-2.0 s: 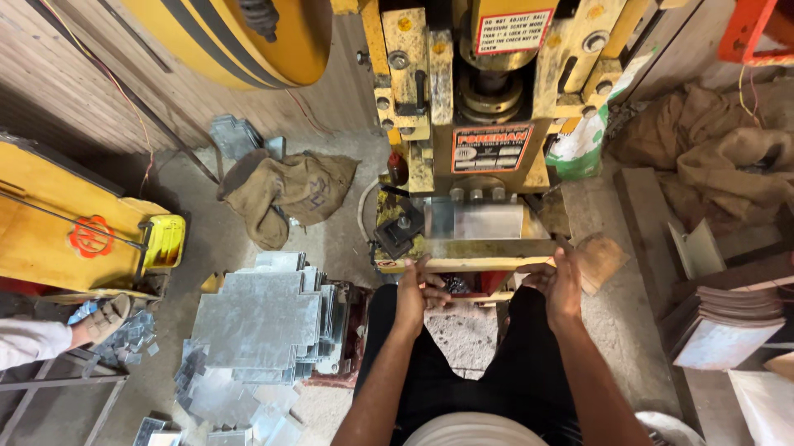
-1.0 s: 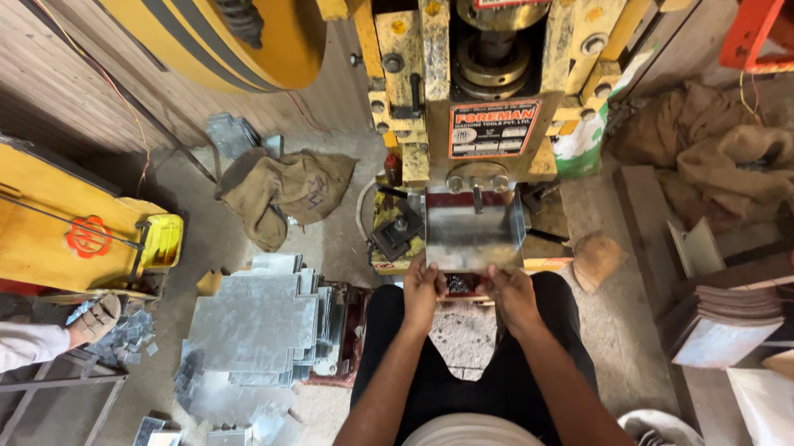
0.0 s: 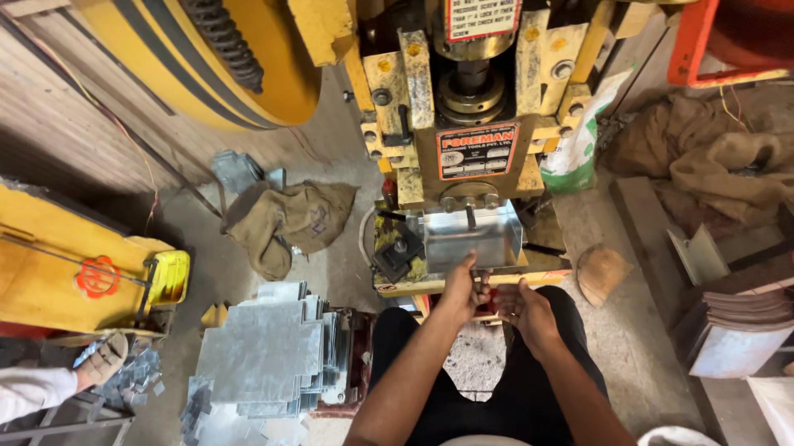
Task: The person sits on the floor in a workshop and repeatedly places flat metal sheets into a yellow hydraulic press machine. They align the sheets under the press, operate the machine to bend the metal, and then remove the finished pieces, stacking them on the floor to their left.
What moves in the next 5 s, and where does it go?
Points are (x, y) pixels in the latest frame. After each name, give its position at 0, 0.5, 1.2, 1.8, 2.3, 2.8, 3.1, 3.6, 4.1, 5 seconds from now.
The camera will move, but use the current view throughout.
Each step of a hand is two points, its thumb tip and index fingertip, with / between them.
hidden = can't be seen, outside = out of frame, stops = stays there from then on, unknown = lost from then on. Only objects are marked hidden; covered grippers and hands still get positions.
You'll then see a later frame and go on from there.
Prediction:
notched galvanized metal sheet: (471, 238) (470, 301) (464, 243) (470, 251) (457, 287) outside hidden hidden hidden hidden
notched galvanized metal sheet: (262, 352) (262, 352) (262, 352) (262, 352) (262, 352) (262, 352) (262, 352) (252, 368) (235, 368) (257, 368)
left hand: (472, 248)/(486, 262) (409, 286)/(428, 287) (427, 271)/(419, 255) (439, 278)/(422, 251) (427, 336)/(440, 333) (407, 320)/(419, 327) (277, 331)/(245, 331) (214, 397)/(200, 414) (168, 395)/(175, 399) (217, 387)/(211, 389)
right hand: (525, 278)/(501, 287) (538, 273)/(519, 262) (495, 267)/(511, 238) (500, 268)/(512, 243) (505, 294)/(508, 276) outside (372, 406)/(351, 393) (407, 375)/(393, 376) (453, 346)/(441, 348) (464, 337)/(455, 341)

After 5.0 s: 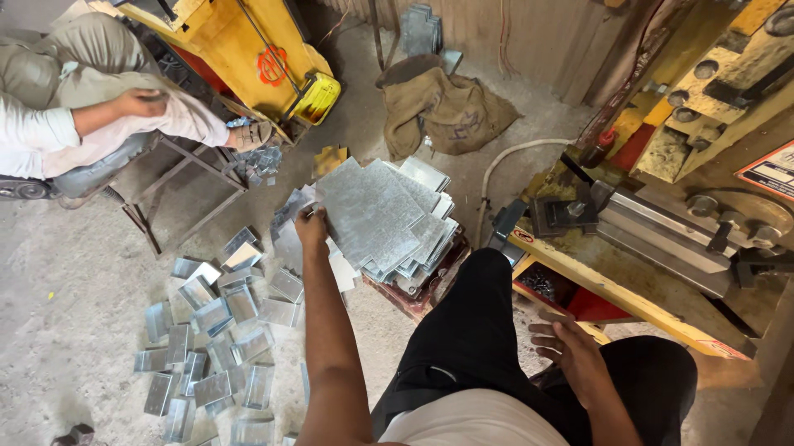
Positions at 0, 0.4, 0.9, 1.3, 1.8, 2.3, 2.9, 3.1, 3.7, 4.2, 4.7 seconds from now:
notched galvanized metal sheet: (370, 213) (361, 213) (454, 220) (641, 361) (651, 303) (652, 293) (651, 291) (663, 290) (685, 293) (647, 282) (654, 280)
left hand: (323, 204)/(317, 202) (310, 194)/(309, 200) (425, 217)/(435, 215) (600, 391)/(605, 392) (558, 289)/(561, 293) (559, 276)/(559, 274) (547, 255)/(569, 273) (541, 250)/(568, 268) (568, 286)/(608, 309) (568, 271)/(566, 273) (562, 272)/(569, 274)
right hand: (560, 323)/(545, 318) (559, 323)/(543, 318) (584, 331)/(552, 332) (665, 400)/(647, 391) (670, 340)/(655, 329) (680, 339)/(693, 315) (717, 339)/(681, 320) (741, 345)/(694, 319) (629, 359)/(623, 333) (670, 346)/(683, 332) (677, 343)/(680, 323)

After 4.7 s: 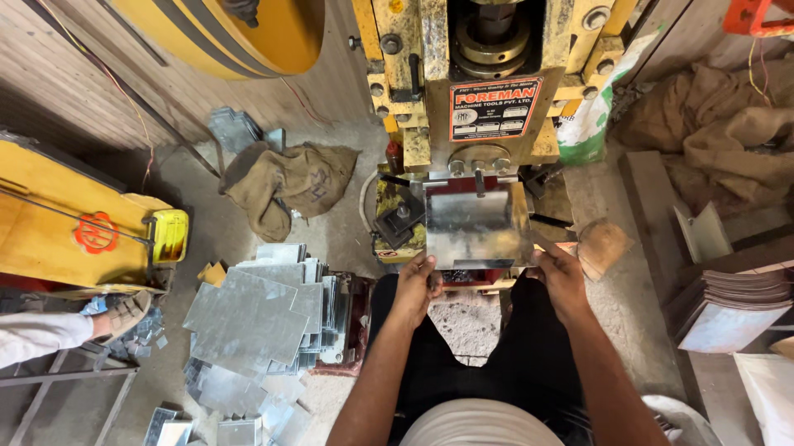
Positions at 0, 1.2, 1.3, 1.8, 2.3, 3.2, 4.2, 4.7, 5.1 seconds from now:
notched galvanized metal sheet: (476, 225) (489, 222) (491, 230) (471, 222) (474, 217) (488, 221) (473, 200) (470, 196) (480, 182)
left hand: (433, 255)/(441, 252) (445, 251)/(453, 242) (444, 254)/(449, 247) (439, 256)/(428, 233) (442, 264)/(435, 247) (483, 244)/(489, 259) (435, 226)/(433, 223) (431, 226)/(407, 234) (464, 213)/(426, 173)
right hand: (537, 251)/(532, 234) (516, 245)/(521, 234) (504, 256)/(515, 242) (485, 260)/(473, 264) (484, 250)/(478, 256) (539, 255)/(510, 259) (503, 225)/(521, 195) (502, 221)/(524, 196) (499, 205)/(530, 171)

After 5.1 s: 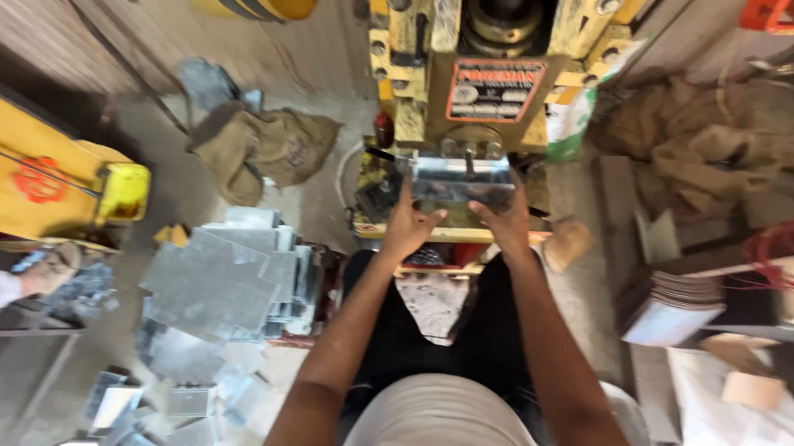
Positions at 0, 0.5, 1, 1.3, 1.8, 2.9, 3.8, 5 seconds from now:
notched galvanized metal sheet: (460, 182) (451, 244) outside outside hidden hidden hidden hidden
notched galvanized metal sheet: (208, 286) (208, 286) (208, 286) (208, 286) (181, 354) (462, 232) (467, 212) (459, 230)
left hand: (443, 213)/(407, 171) (412, 284)/(404, 261) (401, 278)/(411, 273) (248, 279)/(224, 270) (153, 367)/(127, 380) (416, 252)/(417, 259) (398, 226)/(433, 222) (414, 261)/(423, 257)
right hand: (477, 206)/(507, 176) (503, 243)/(498, 237) (324, 395)/(314, 402) (342, 346)/(325, 344) (430, 320)/(420, 321) (508, 259)/(513, 238) (520, 212)/(512, 209) (514, 253)/(516, 235)

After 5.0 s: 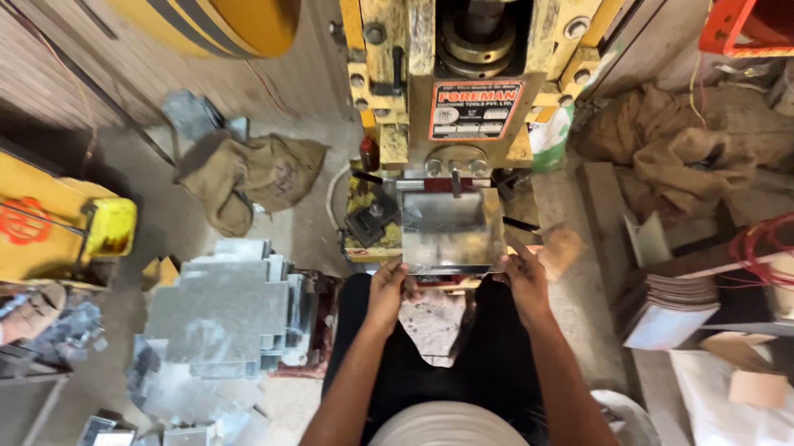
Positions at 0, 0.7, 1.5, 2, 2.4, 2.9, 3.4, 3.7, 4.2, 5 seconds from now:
notched galvanized metal sheet: (452, 232) (450, 219) (445, 213) (446, 218) (449, 217) (440, 203) (463, 242) (451, 214) (450, 198) (458, 209)
left hand: (405, 262)/(414, 259) (385, 243)/(410, 249) (407, 239)/(406, 230) (411, 243)/(402, 226) (425, 267)/(430, 263) (442, 223)/(448, 239) (382, 230)/(423, 241) (417, 255)/(397, 228) (410, 226)/(409, 220) (432, 237)/(403, 204)
right hand: (504, 254)/(506, 236) (521, 232)/(502, 235) (454, 251)/(439, 254) (461, 251)/(454, 253) (463, 249)/(455, 256) (494, 253)/(468, 260) (500, 242)/(505, 220) (463, 251)/(495, 224) (477, 227)/(496, 201) (479, 233)/(511, 206)

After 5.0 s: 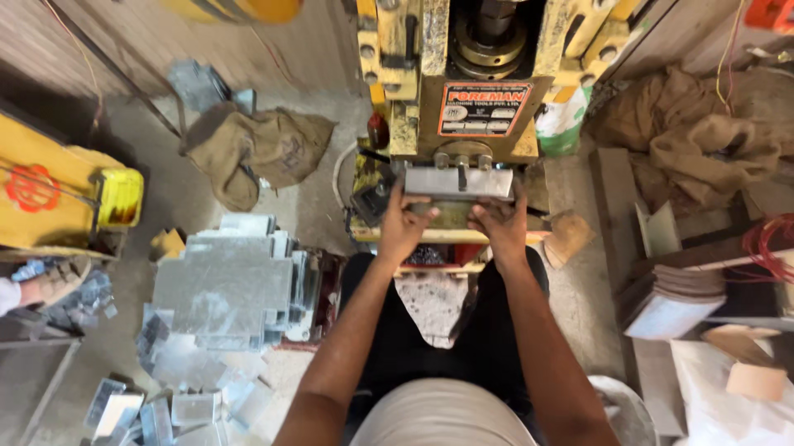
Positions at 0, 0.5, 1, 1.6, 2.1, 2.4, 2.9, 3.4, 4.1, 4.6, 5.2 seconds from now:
notched galvanized metal sheet: (458, 186) (449, 224) (240, 325) hidden hidden hidden hidden hidden hidden hidden hidden
notched galvanized metal sheet: (221, 286) (221, 286) (221, 286) (209, 281) (163, 279) (265, 239) (450, 235) (448, 226) (449, 213) (456, 183) (476, 192)
left hand: (431, 215)/(402, 181) (406, 272)/(399, 249) (414, 280)/(418, 276) (177, 293)/(134, 302) (125, 295)/(94, 303) (229, 251)/(213, 236) (401, 233)/(400, 233) (402, 253)/(406, 247) (379, 226)/(403, 234) (369, 220)/(404, 219) (419, 233)/(433, 215)
right hand: (479, 210)/(512, 183) (498, 226)/(497, 223) (342, 301)/(319, 305) (399, 288)/(382, 287) (459, 264)/(444, 260) (451, 270)/(437, 267) (494, 261)/(492, 246) (493, 256)/(493, 238) (517, 229)/(498, 216) (542, 210)/(509, 205) (454, 295)/(434, 294)

